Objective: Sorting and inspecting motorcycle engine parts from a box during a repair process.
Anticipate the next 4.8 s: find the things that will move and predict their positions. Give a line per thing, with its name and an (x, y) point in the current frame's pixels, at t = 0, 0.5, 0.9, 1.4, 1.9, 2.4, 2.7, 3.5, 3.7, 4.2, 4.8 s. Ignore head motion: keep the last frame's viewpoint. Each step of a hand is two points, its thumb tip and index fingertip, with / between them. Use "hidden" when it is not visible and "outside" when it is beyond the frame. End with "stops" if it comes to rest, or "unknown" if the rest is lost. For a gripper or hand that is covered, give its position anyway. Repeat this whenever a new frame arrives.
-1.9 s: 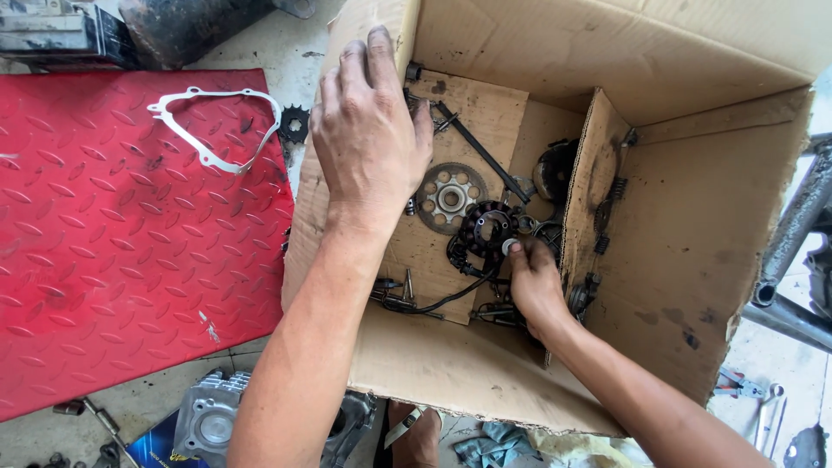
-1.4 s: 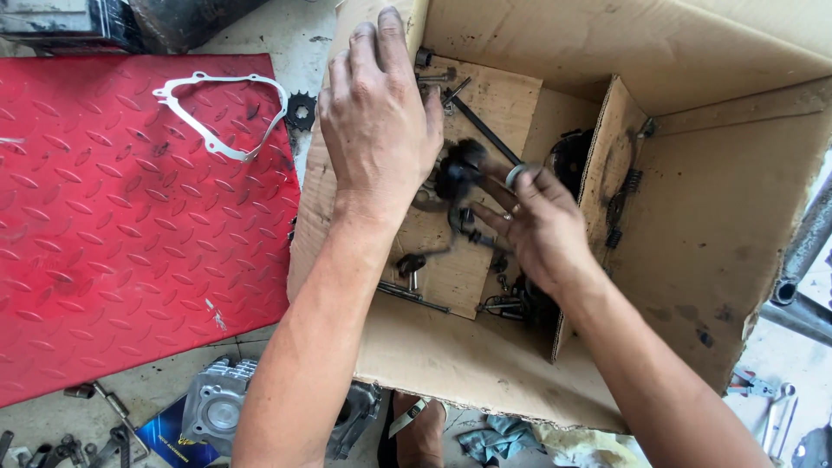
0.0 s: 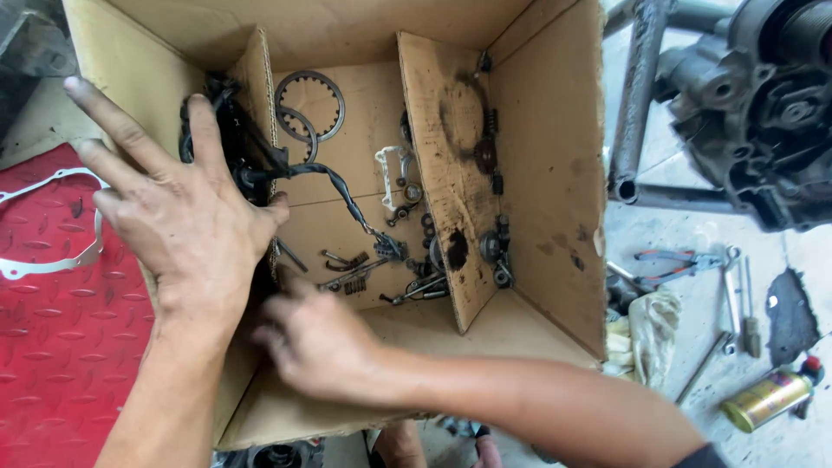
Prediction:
open cardboard box: (358, 208) (395, 209) (397, 205) (334, 174) (330, 177) (339, 181) (380, 193) (364, 210) (349, 226) (334, 248) (334, 248)
yellow ring-shaped bearing cage: hidden hidden hidden hidden hidden hidden hidden hidden (346, 253) (378, 301) (408, 298)
black stator coil with cable: (227, 137) (216, 126) (217, 114) (226, 129) (202, 127) (209, 126) (238, 126) (263, 137) (262, 150) (253, 182) (253, 182)
left hand: (277, 197)/(184, 90) (271, 198)/(180, 114) (277, 199)/(188, 115) (281, 197)/(183, 129) (261, 194)/(161, 147) (269, 190)/(160, 127) (282, 172)/(180, 119) (227, 170)/(154, 120) (237, 160)/(188, 122) (358, 329)/(364, 293) (389, 327)/(397, 313)
right hand: (277, 330)/(280, 327) (366, 247)/(369, 260) (382, 277)/(387, 280) (519, 352)/(507, 337) (570, 290)/(572, 279) (559, 299)/(561, 276) (642, 289)/(647, 284) (401, 229)/(412, 236) (374, 272)/(360, 253) (400, 296)/(407, 269) (401, 288)/(415, 265)

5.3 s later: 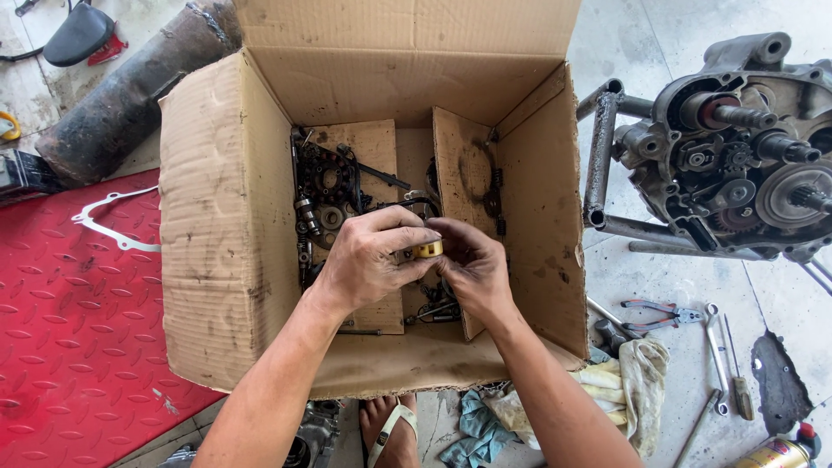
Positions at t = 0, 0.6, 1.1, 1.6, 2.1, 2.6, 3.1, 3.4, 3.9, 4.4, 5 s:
open cardboard box: (390, 221) (390, 221) (378, 237) (384, 230) stops
yellow ring-shaped bearing cage: (428, 248) (425, 233) (506, 306) (564, 314) (601, 328) (603, 329) (605, 327) (608, 324) stops
left hand: (430, 258)/(434, 245) (439, 250)/(421, 233) (504, 312)/(502, 303) (559, 327)/(546, 297) (472, 324)/(485, 311) (476, 345)/(492, 332) (467, 287)/(477, 258) (495, 335)/(489, 336) (486, 300)/(483, 288) (487, 308)/(484, 306) (493, 314)/(484, 309)
right hand: (418, 257)/(425, 226) (581, 276)/(610, 242) (563, 323)/(595, 284) (564, 334)/(574, 318) (586, 337)/(600, 329) (587, 336)/(601, 328) (589, 336)/(602, 327) (596, 332)/(598, 328) stops

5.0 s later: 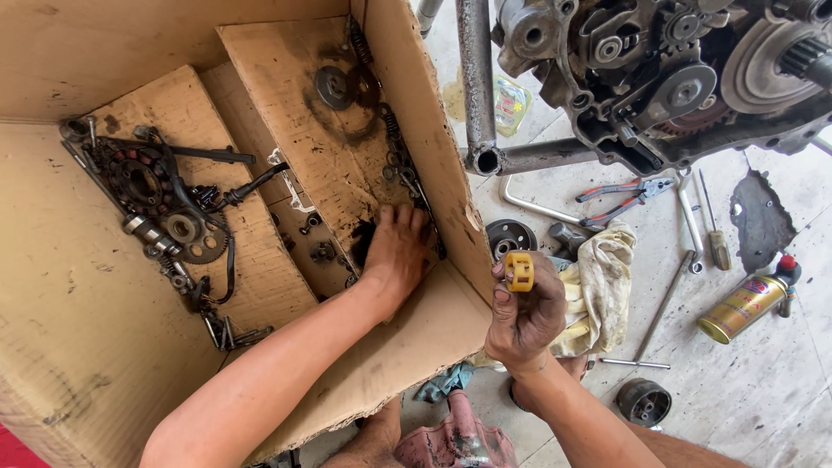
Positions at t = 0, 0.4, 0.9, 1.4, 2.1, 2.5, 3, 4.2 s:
left hand: (413, 258)/(409, 248) (415, 252)/(415, 247) (428, 221)/(416, 239) (425, 233)/(421, 238) (426, 275)/(422, 270) (416, 250)/(406, 262) (430, 258)/(421, 270) (433, 255)/(429, 269)

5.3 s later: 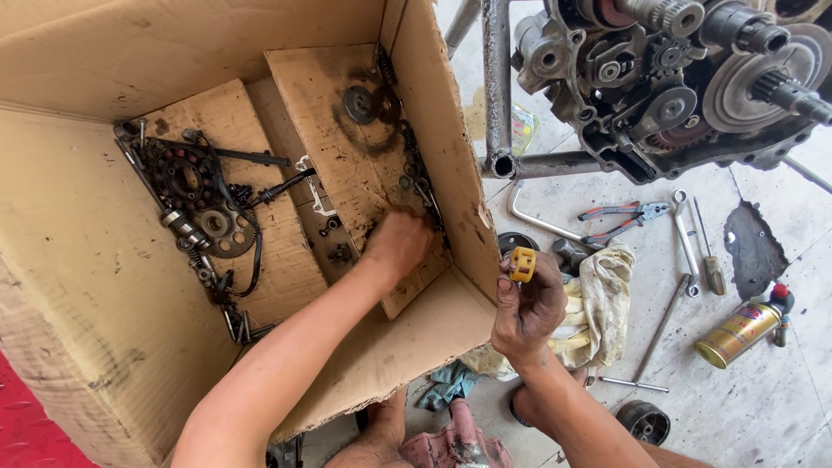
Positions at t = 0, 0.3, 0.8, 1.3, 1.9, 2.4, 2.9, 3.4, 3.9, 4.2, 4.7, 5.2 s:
open cardboard box: (260, 208) (260, 208) (260, 208) (260, 208) (260, 208) (260, 208) (260, 208) (260, 208) (227, 226) (257, 198) (404, 253) (404, 253)
yellow ring-shaped bearing cage: (523, 264) (522, 266) (522, 267) (526, 265) (526, 264) (525, 265) (523, 270) (615, 251) hidden hidden hidden hidden
stained pale yellow rag: (591, 312) (591, 312) (591, 312) (591, 312) (591, 312) (591, 312) (591, 312) (591, 312) (591, 312) (591, 312) outside outside
left hand: (409, 241)/(404, 245) (408, 236)/(401, 236) (404, 217)/(412, 178) (414, 227)/(412, 232) (421, 233)/(423, 243) (431, 230)/(434, 242) (431, 243)/(434, 238) (422, 245)/(437, 248) (397, 396)/(390, 359) (391, 390)/(380, 363) outside outside
right hand: (501, 275)/(513, 268) (501, 276)/(512, 269) (502, 278)/(514, 269) (505, 276)/(517, 268) (505, 275)/(516, 267) (505, 277)/(518, 269) (501, 283)/(515, 276) (594, 257)/(606, 261) (565, 286)/(550, 275) (551, 338)/(543, 317) outside unknown

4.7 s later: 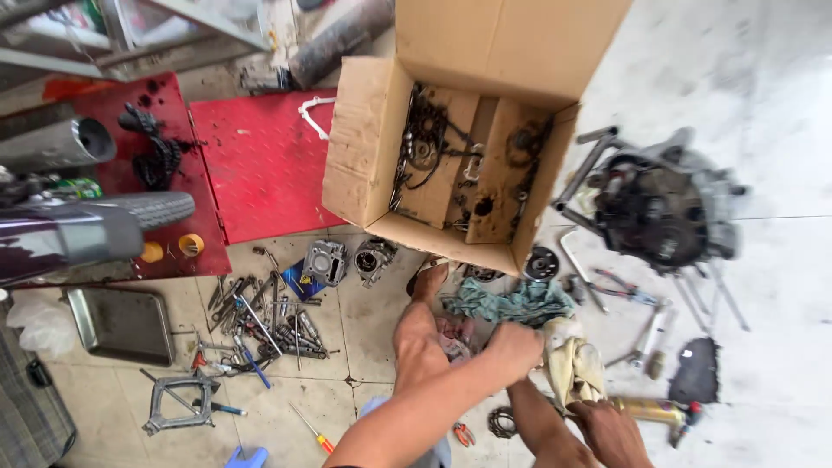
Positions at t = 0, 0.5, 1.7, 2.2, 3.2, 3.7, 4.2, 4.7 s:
stained pale yellow rag: (572, 364) (599, 427) hidden hidden hidden hidden hidden hidden
left hand: (526, 353)/(523, 345) (559, 439)/(551, 427) outside outside outside outside outside outside
right hand: (580, 418)/(579, 413) outside outside outside outside outside outside outside

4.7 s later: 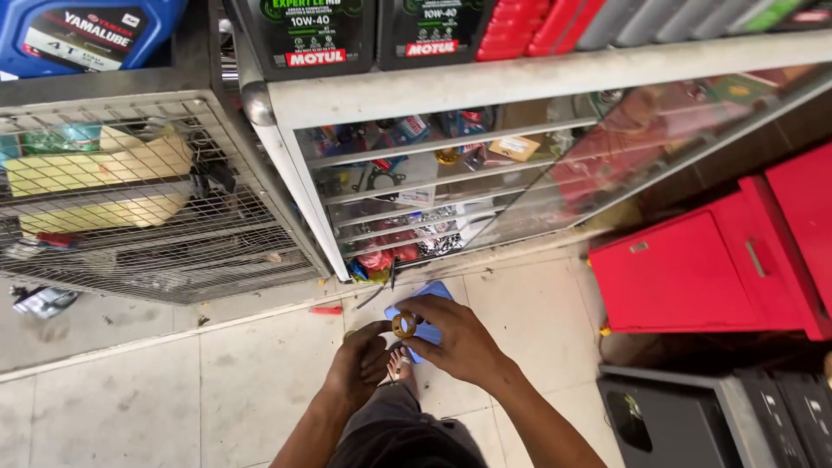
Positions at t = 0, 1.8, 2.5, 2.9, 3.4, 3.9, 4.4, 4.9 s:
yellow ring-shaped bearing cage: (404, 324) (263, 292) (262, 286) (294, 313) (254, 383) outside outside outside
left hand: (373, 327)/(387, 328) (261, 305)/(266, 296) (262, 298)/(267, 292) (295, 325)/(298, 321) (262, 396)/(263, 386) outside outside outside
right hand: (407, 344)/(399, 310) outside outside unknown

